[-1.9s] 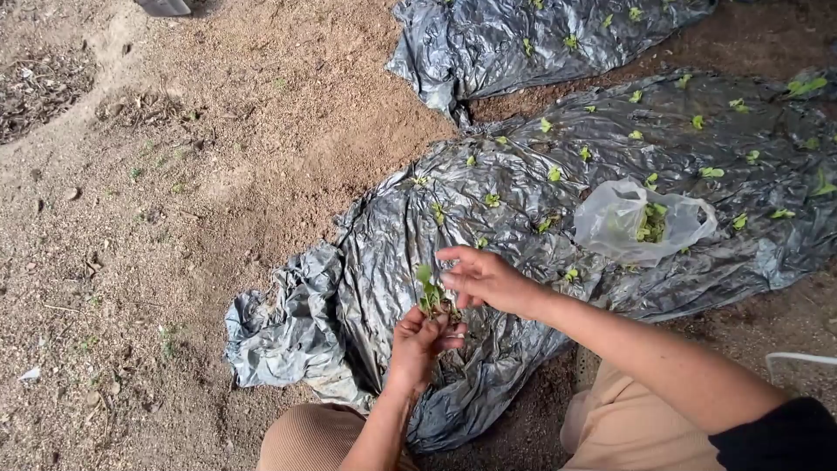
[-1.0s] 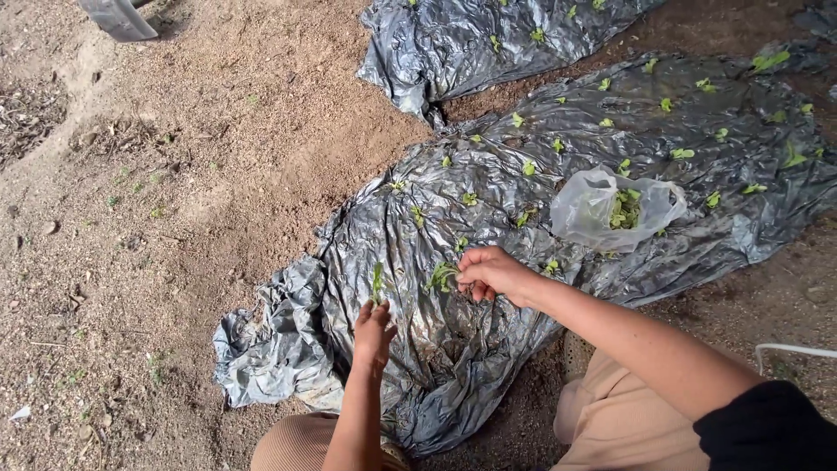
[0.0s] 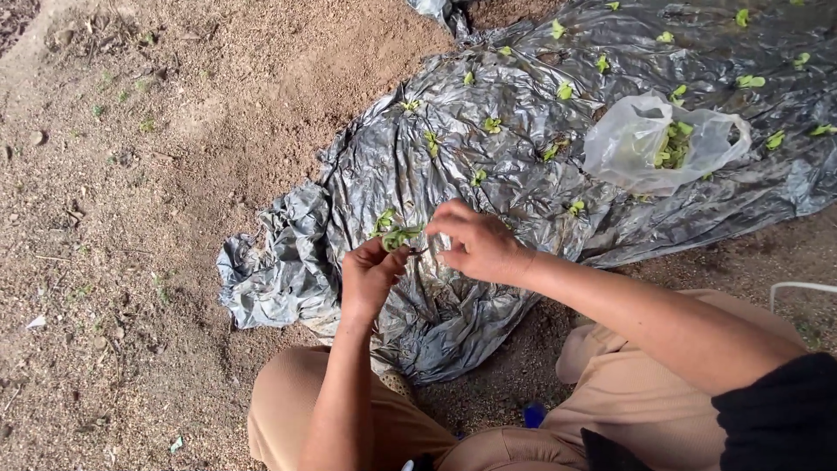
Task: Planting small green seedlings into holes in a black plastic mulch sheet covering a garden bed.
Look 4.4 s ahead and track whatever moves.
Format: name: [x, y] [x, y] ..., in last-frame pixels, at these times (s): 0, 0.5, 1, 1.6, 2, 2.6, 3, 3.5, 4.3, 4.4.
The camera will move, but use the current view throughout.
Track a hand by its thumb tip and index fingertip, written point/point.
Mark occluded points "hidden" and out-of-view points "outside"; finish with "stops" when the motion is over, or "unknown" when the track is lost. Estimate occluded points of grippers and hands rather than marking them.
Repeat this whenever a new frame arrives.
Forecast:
dark green leafy seedling: [399, 238] [383, 275] [411, 287] [427, 288] [430, 287] [432, 290] stops
left hand: [409, 249]/[405, 260] [380, 289]/[376, 285] [411, 302]/[407, 298] [423, 296]/[422, 289] [427, 298]/[427, 292] [437, 302]/[432, 295] stops
right hand: [440, 257]/[428, 240] [455, 304]/[445, 287] [468, 299]/[447, 292] [460, 298]/[454, 295] [454, 306]/[451, 302] [458, 309]/[446, 296] [461, 309]/[466, 314] [456, 314]/[459, 304] [457, 316]/[448, 294] [462, 326]/[447, 303]

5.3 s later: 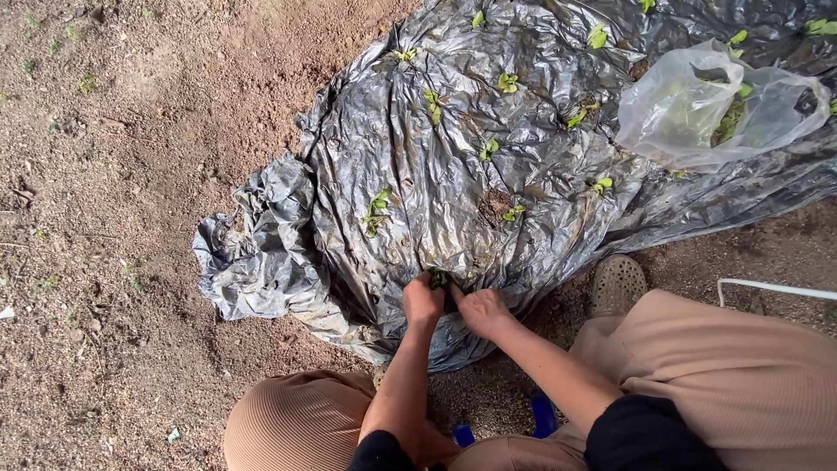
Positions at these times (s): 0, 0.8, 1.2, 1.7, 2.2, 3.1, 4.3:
tiny green seedling: [371, 224] [371, 224] [371, 224] [371, 224] [371, 224] [361, 233] [354, 230]
left hand: [442, 291]/[436, 278] [427, 292]/[423, 279] [366, 303]/[352, 273] [202, 301]/[189, 290] [207, 303]/[195, 287] [354, 256]/[335, 234] [357, 234]/[353, 231]
right hand: [466, 308]/[453, 275] [466, 279]/[469, 270] [443, 315]/[436, 294] [450, 337]/[439, 320] [422, 246]/[429, 244] [373, 242]/[375, 245] [506, 123]/[504, 113]

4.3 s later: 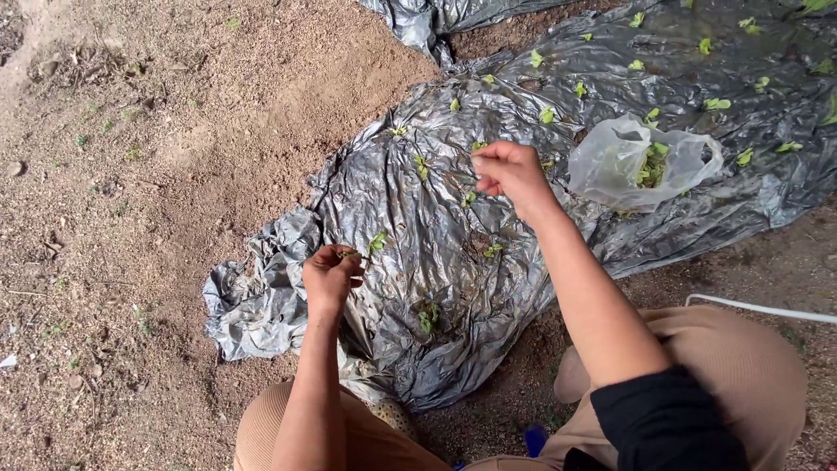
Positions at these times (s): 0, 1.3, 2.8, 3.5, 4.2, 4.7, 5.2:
tiny green seedling: [354, 256] hidden hidden hidden hidden hidden [394, 277]
left hand: [357, 254]/[354, 253] [386, 277]/[389, 277] [397, 276]/[394, 278] [396, 284]/[397, 285] [395, 285]/[398, 285] [395, 286]/[399, 286] [389, 267]/[378, 274]
right hand: [474, 160]/[472, 155] [412, 283]/[416, 285] [421, 289]/[405, 284] [416, 294]/[403, 286] stops

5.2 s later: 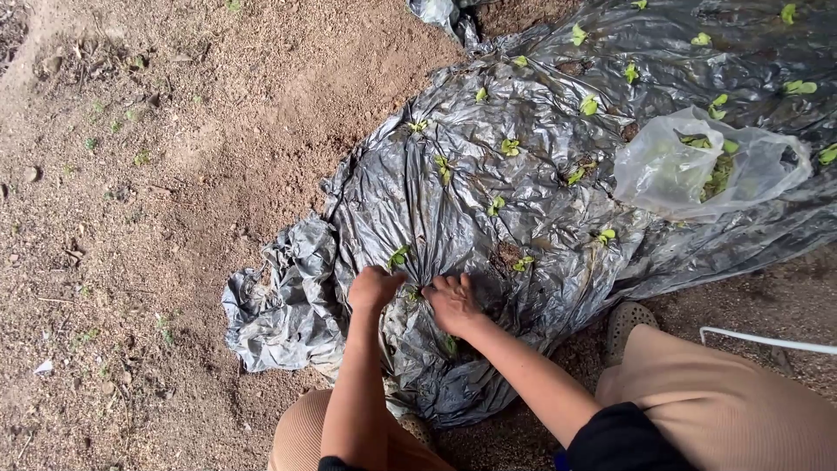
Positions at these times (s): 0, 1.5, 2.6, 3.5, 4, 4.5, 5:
light green leafy seedling: [399, 256] [380, 237] [382, 238] [387, 232] [399, 237] [404, 241] [408, 244]
left hand: [409, 282]/[397, 287] [392, 238]/[390, 239] [391, 239]/[389, 240] [394, 233]/[392, 236] [404, 244]/[402, 240] [406, 242]/[405, 240] [412, 247]/[413, 243]
right hand: [434, 307]/[426, 299] [444, 259]/[425, 245] [440, 254]/[425, 249] [440, 245]/[435, 238] [442, 252]/[425, 241] [440, 257]/[427, 251] [437, 257]/[430, 252]

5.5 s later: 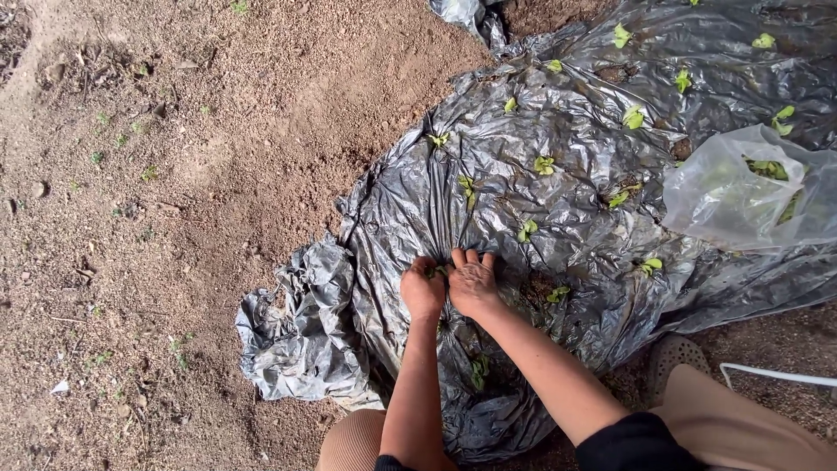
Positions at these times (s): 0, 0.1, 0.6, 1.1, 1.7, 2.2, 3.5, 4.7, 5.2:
clear plastic bag of seedlings: [751, 188] [751, 188] [751, 188] [751, 188] [751, 188] [751, 188] [807, 196] [538, 280] [535, 277]
left hand: [438, 272]/[437, 265] [437, 272]/[436, 267] [439, 268]/[435, 266] [438, 267]/[436, 263] [443, 272]/[437, 262] [431, 274]/[390, 229] outside/[427, 398] outside/[467, 400] [565, 427]/[565, 341]
right hand: [454, 278]/[451, 275] [453, 278]/[451, 275] [456, 282]/[453, 280] [465, 282]/[452, 264] [462, 283]/[450, 271] [501, 221]/[506, 223] [814, 112]/outside [566, 380]/[554, 369] [553, 297]/[518, 275]

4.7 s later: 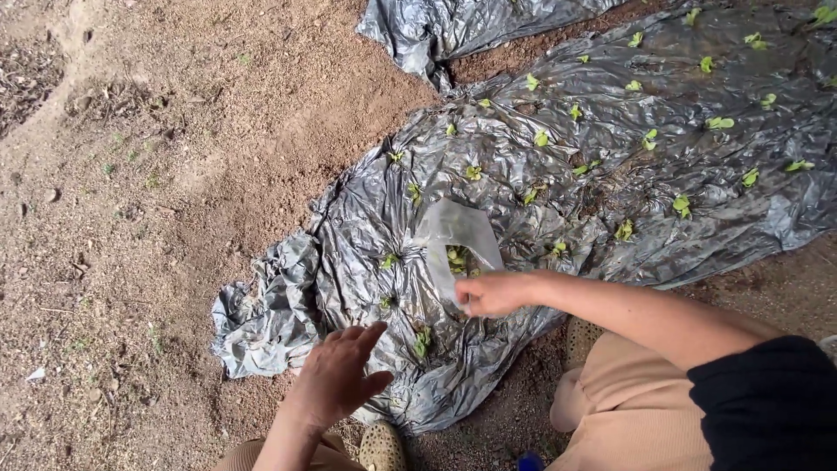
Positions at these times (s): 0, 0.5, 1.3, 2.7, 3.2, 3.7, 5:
thin green seedling: hidden hidden hidden [458, 231] [456, 228] [445, 208] [425, 243]
left hand: [390, 378]/[386, 323] [467, 351]/[471, 289] [445, 320]/[440, 292] [447, 246]/[453, 219] [462, 240]/[459, 232] [433, 228]/[436, 229] [395, 264]/[407, 244]
right hand: [469, 314]/[463, 311] [469, 262]/[446, 251] [468, 235]/[469, 236] [457, 229]/[473, 224] [457, 225]/[459, 214] [460, 227]/[462, 218] [430, 250]/[414, 235]

